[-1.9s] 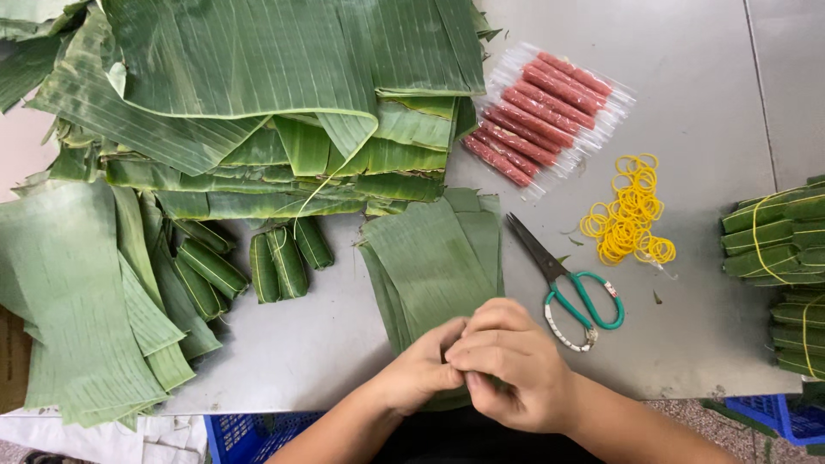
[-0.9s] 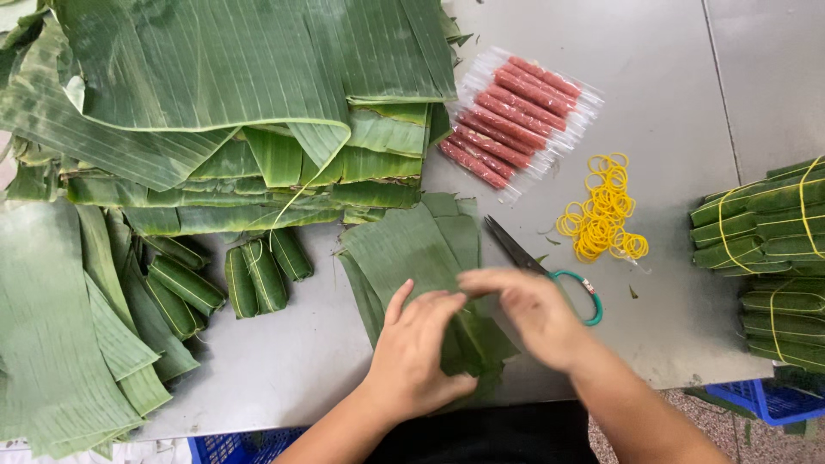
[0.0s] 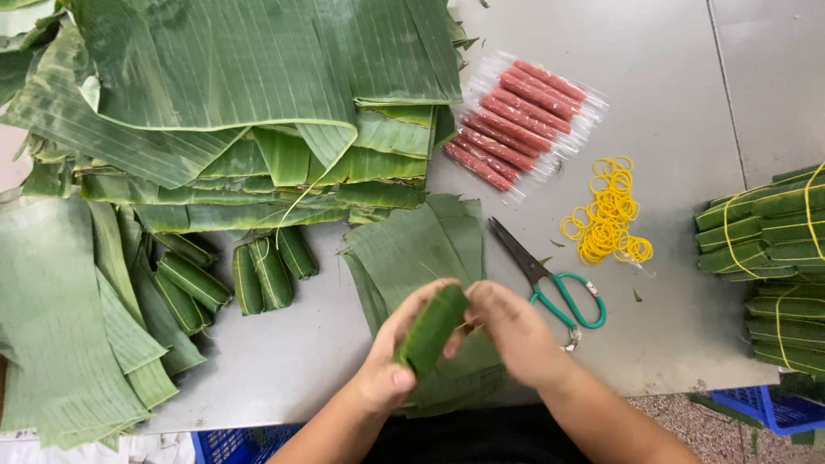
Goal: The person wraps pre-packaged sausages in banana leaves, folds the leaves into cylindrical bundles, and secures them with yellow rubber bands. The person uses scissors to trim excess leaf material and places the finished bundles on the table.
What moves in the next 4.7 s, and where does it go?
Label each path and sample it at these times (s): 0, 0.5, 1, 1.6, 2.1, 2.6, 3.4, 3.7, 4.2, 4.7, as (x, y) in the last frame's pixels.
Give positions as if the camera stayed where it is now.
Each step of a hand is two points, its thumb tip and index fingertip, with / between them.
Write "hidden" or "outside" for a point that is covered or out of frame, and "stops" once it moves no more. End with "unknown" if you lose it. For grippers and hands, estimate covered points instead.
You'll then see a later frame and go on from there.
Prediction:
banana leaf bundle: (432, 330) (428, 320) (425, 341) (410, 381) (210, 265) stops
banana leaf wrapper: (222, 67) (222, 67) (222, 67) (222, 67) (222, 67) (322, 195) (391, 217) (599, 109) (527, 193) (556, 191)
torn banana leaf strips: hidden hidden hidden hidden hidden hidden hidden (174, 316) (327, 260) (324, 268)
yellow rubber band: (469, 327) (423, 320) (451, 300) (442, 372) hidden hidden hidden hidden hidden hidden
left hand: (421, 385)/(455, 285) (426, 369)/(440, 278) (459, 363)/(390, 313) (411, 444)/(424, 324) (274, 311)/(204, 258) (375, 263)/(374, 233) (402, 285)/(421, 281) (145, 264)/(159, 287) (364, 294)/(391, 264) (318, 255)/(359, 246)
right hand: (475, 307)/(472, 317) (445, 374)/(444, 360) (453, 320)/(433, 277) (447, 327)/(429, 344) (305, 184)/(307, 139) (424, 277)/(448, 228) (467, 245)/(465, 199) (636, 155)/(618, 142) (552, 263)/(535, 255) (597, 262)/(576, 241)

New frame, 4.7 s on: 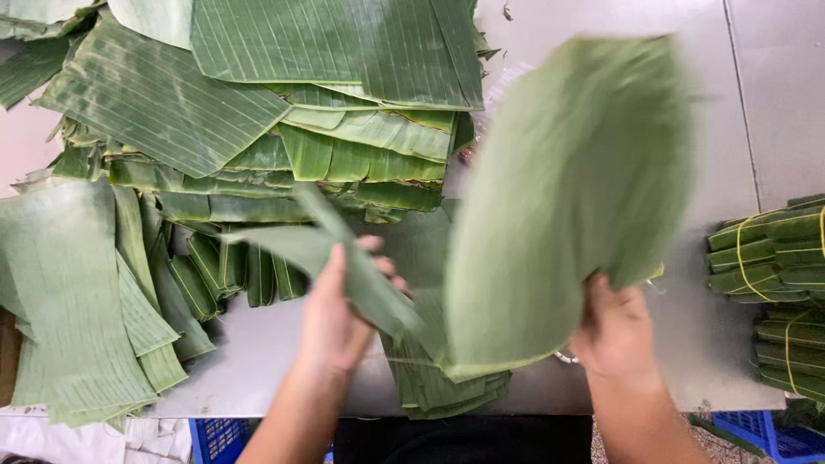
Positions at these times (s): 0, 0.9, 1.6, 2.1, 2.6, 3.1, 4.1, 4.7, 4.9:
banana leaf wrapper: (567, 200) (188, 240) (375, 263) (434, 246) (456, 257) (450, 275) (452, 252) stops
torn banana leaf strips: (338, 262) (122, 291) (286, 213) (307, 245) (346, 232) (379, 245) (140, 397) (395, 324) (366, 348)
left hand: (333, 249)/(373, 243) (173, 247)/(198, 210) (371, 256)/(368, 235) (391, 298)/(406, 285) (398, 263)/(416, 268) (421, 287)/(428, 260) (133, 347)/(131, 311) (388, 322)/(421, 305) (351, 306)/(365, 300)
right hand: (605, 270)/(585, 249) (757, 336)/(747, 352) outside (451, 358)/(436, 376) (493, 338)/(465, 300) (434, 353)/(482, 248) (376, 437)/(346, 385) (415, 447)/(375, 417) (431, 366)/(429, 362)

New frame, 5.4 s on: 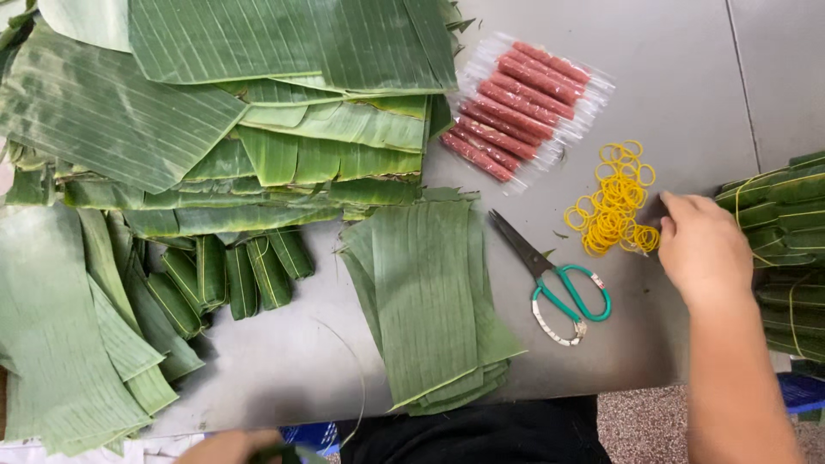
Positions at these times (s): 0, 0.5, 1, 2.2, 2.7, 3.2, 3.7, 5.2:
torn banana leaf strips: (277, 454) (317, 414) (445, 344) (430, 285) (432, 282) (432, 287) (431, 284) (414, 293)
plastic-wrapped sausage: hidden hidden (518, 110) (519, 108) (432, 297) (429, 317) (428, 312) hidden
left hand: (278, 460)/(295, 441) (297, 420)/(305, 399) (440, 324)/(452, 314) (431, 354)/(460, 326) (428, 350)/(426, 319) (400, 316)/(387, 331) (424, 330)/(417, 307) (384, 286)/(379, 279)
right hand: (670, 216)/(672, 196) (676, 241)/(674, 233) (531, 292)/(523, 263) (521, 139)/(532, 118) (470, 316)/(460, 306) (464, 321)/(479, 325) (450, 329)/(442, 307) (439, 319)/(425, 295)

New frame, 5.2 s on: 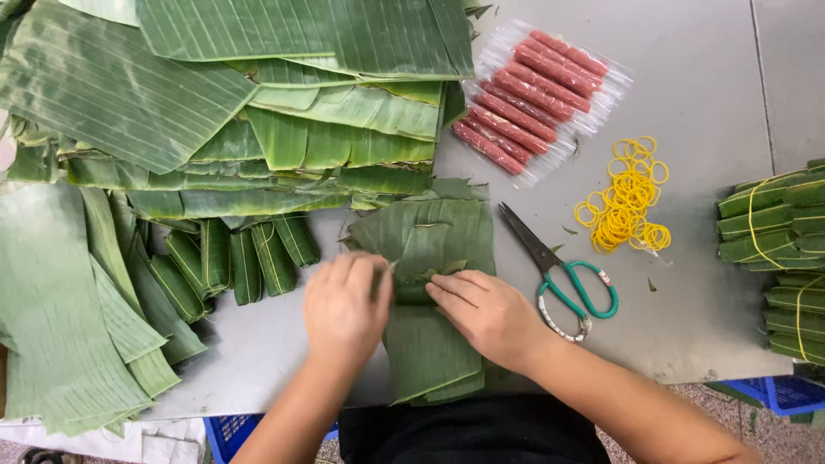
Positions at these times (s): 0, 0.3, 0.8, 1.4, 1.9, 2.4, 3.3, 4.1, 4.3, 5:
banana leaf wrapper: (428, 303) (428, 303) (437, 299) (431, 288) (424, 298) (427, 296) (418, 254) (433, 311) (441, 319) (459, 347)
torn banana leaf strips: (419, 284) (425, 278) (416, 293) (418, 326) hidden hidden hidden hidden hidden hidden
left hand: (389, 275)/(384, 268) (425, 299)/(411, 251) (415, 388)/(421, 359) (404, 403)/(410, 380) (427, 311)/(418, 300) (424, 322)/(418, 305) (413, 276)/(409, 255) (444, 329)/(446, 284) (449, 331)/(448, 289) (458, 365)/(475, 295)
right hand: (444, 310)/(431, 286) (443, 309)/(434, 281) (437, 311)/(423, 282) (444, 390)/(427, 320) (440, 349)/(438, 325) (442, 326)/(440, 297) (443, 284)/(423, 258) (454, 312)/(446, 268) (462, 380)/(440, 321) (465, 383)/(450, 326)

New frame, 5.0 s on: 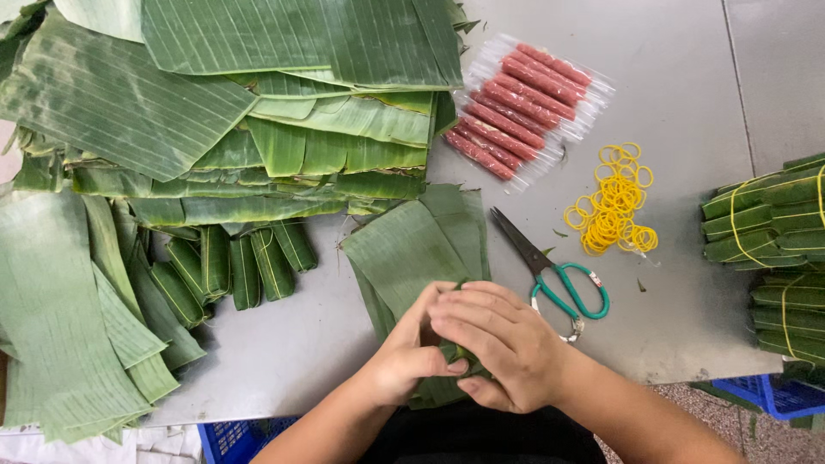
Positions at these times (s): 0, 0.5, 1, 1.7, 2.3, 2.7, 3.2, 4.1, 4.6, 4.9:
banana leaf wrapper: (454, 345) (468, 343) (486, 358) (482, 341) (449, 324) (414, 282) (368, 270) (439, 341) (279, 283) (285, 269)
yellow rubber band: hidden hidden hidden hidden (477, 309) (431, 325) (424, 310) (462, 347) (280, 283) (286, 270)
left hand: (453, 363)/(469, 296) (446, 378)/(495, 325) (475, 400)/(486, 306) (486, 380)/(466, 293) (441, 388)/(460, 271) (436, 340)/(400, 237) (409, 314)/(365, 231) (435, 396)/(430, 289) (290, 329)/(256, 246) (175, 260)/(171, 250)
right hand: (460, 379)/(444, 325) (449, 389)/(445, 368) (492, 314)/(474, 310) (560, 231)/(568, 214) (490, 302)/(492, 303) (473, 388)/(465, 375) (507, 416)/(479, 395) (459, 324)/(436, 310) (441, 332)/(422, 318) (431, 218)/(428, 204)

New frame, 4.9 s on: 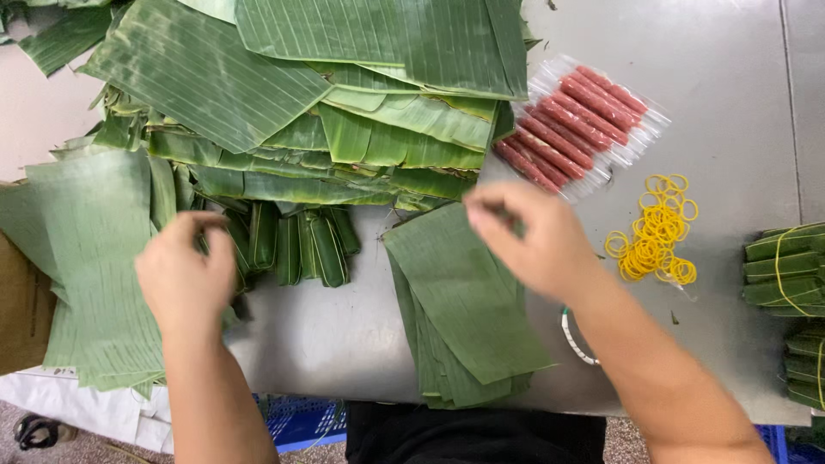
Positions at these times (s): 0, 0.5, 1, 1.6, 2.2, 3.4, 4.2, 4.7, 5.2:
banana leaf piece: (462, 46) (452, 19) (487, 73) (516, 223) (471, 247) (341, 270) (109, 321) (323, 334) (330, 241)
large banana leaf: (320, 31) (320, 31) (320, 31) (320, 31) (320, 31) (320, 31) (320, 31) (367, 16) (437, 87)
banana leaf bundle: hidden (199, 185) (225, 230) (234, 258) stops
left hand: (225, 230)/(222, 221) (230, 190)/(166, 174) (239, 238)/(199, 230) (440, 261)/(453, 247) (362, 253)/(380, 272) (297, 252)/(330, 216) outside/(42, 330) (309, 339)/(327, 289) (299, 235)/(341, 206)
right hand: (480, 221)/(477, 207) (435, 79)/(452, 49) (535, 118)/(521, 105) (504, 254)/(485, 241) (563, 238)/(549, 223) (431, 325)/(423, 329) (416, 342)/(415, 336) (440, 66)/(435, 46) (499, 164)/(497, 125)

